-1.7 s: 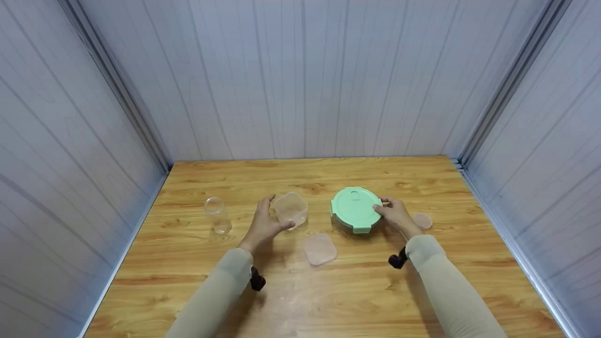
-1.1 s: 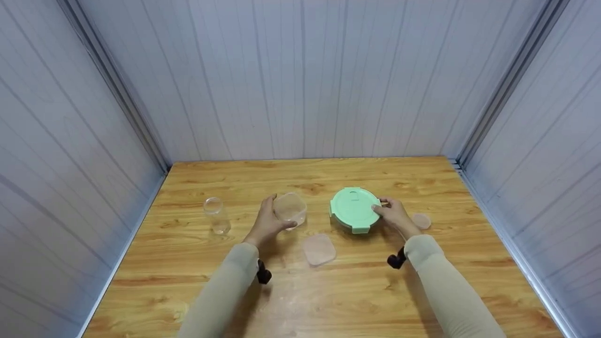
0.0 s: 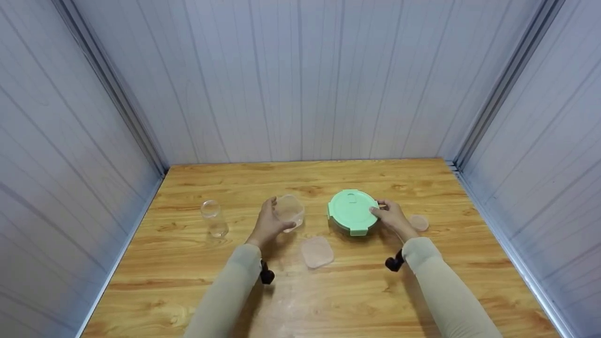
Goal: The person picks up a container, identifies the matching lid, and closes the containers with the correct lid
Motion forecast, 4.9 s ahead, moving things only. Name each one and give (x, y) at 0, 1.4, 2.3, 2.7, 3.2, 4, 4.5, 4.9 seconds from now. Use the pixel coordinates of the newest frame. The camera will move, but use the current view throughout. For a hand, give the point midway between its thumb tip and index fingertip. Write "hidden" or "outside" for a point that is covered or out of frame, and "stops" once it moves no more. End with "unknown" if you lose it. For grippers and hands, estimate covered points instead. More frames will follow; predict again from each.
clear square plastic container: (289, 214) (288, 219) (292, 226) (298, 232) (309, 242) (323, 256) (329, 267) (331, 272)
left hand: (282, 207) (281, 213) (286, 223) (292, 230) (302, 239) (319, 253) (324, 262) (326, 267)

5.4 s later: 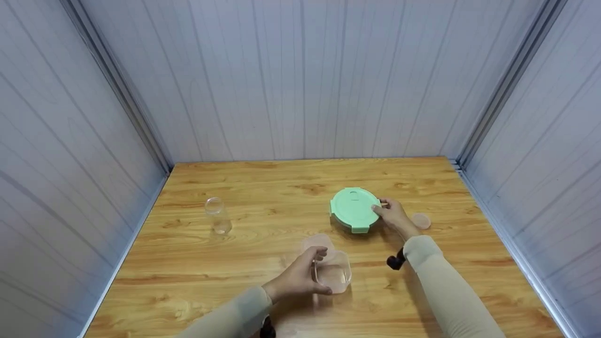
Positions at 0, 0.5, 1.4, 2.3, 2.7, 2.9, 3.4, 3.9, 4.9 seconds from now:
right hand: (371, 202) (371, 201) (377, 195) (372, 202) (367, 211) (363, 217) (356, 233) (347, 253) (339, 267)

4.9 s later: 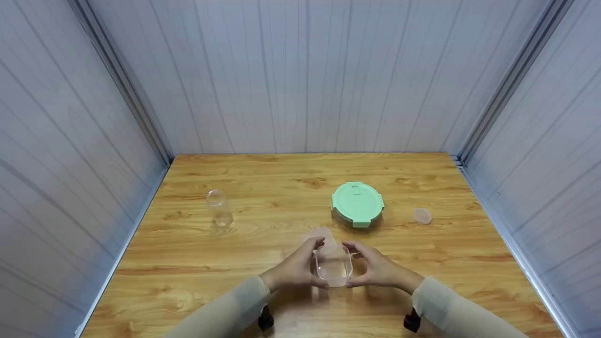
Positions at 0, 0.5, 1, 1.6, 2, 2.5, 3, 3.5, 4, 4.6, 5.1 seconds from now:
translucent square lid: (321, 241) (321, 241) (321, 241) (321, 242) (321, 242) (321, 240) (314, 235) (313, 232) (311, 232) (309, 232) (306, 229)
left hand: (324, 259) (314, 252) (307, 239) (311, 235) (315, 237) (313, 236) (307, 235) (307, 233) (306, 226) (304, 223) (301, 221)

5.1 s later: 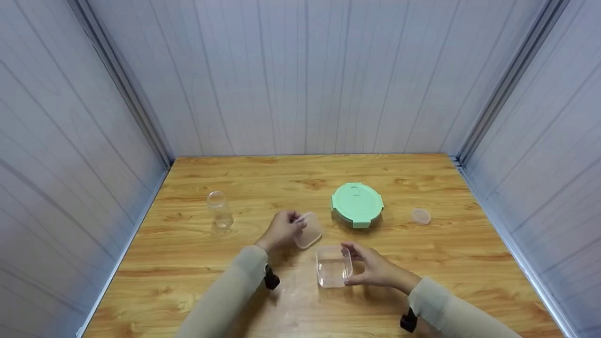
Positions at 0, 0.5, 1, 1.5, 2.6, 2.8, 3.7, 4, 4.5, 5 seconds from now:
translucent square lid: (306, 230) (303, 225) (306, 223) (316, 223) (330, 233) (331, 233) (335, 235) (335, 239) (337, 246) (335, 256)
left hand: (301, 222) (298, 218) (302, 215) (311, 215) (328, 225) (329, 223) (324, 233) (324, 236) (325, 246) (324, 258)
right hand: (339, 260) (341, 256) (342, 235) (341, 222) (338, 220) (339, 222) (345, 226) (344, 229) (343, 234) (341, 244)

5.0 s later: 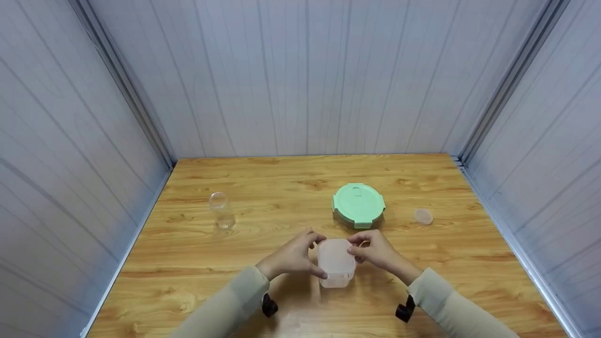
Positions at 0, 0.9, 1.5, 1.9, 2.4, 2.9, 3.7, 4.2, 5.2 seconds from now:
right hand: (343, 245) (344, 251) (344, 249) (343, 247) (340, 248) (336, 256) (336, 258) (338, 258) (341, 256)

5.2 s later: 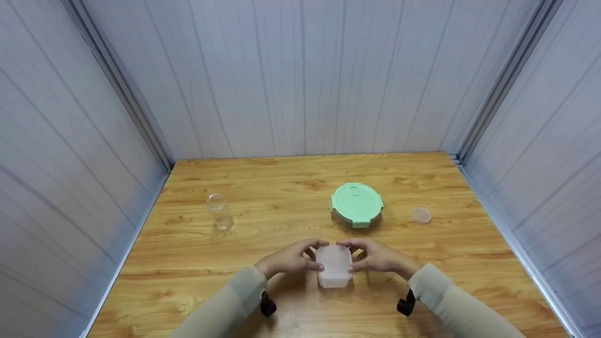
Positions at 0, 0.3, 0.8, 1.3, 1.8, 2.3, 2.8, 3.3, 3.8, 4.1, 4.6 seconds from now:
clear square plastic container: (334, 269) (334, 268) (335, 267) (334, 268) (334, 268) (331, 261) (324, 242) (318, 229) (315, 218) (314, 215) (312, 214)
translucent square lid: (334, 263) (334, 263) (335, 263) (334, 263) (334, 263) (331, 255) (324, 238) (318, 223) (315, 213) (314, 209) (312, 208)
left hand: (324, 256) (324, 252) (324, 253) (321, 253) (323, 264) (319, 257) (311, 240) (306, 226) (305, 216) (303, 212) (302, 209)
right hand: (339, 255) (340, 249) (340, 249) (343, 252) (344, 256) (341, 249) (334, 235) (329, 223) (325, 215) (322, 213) (320, 210)

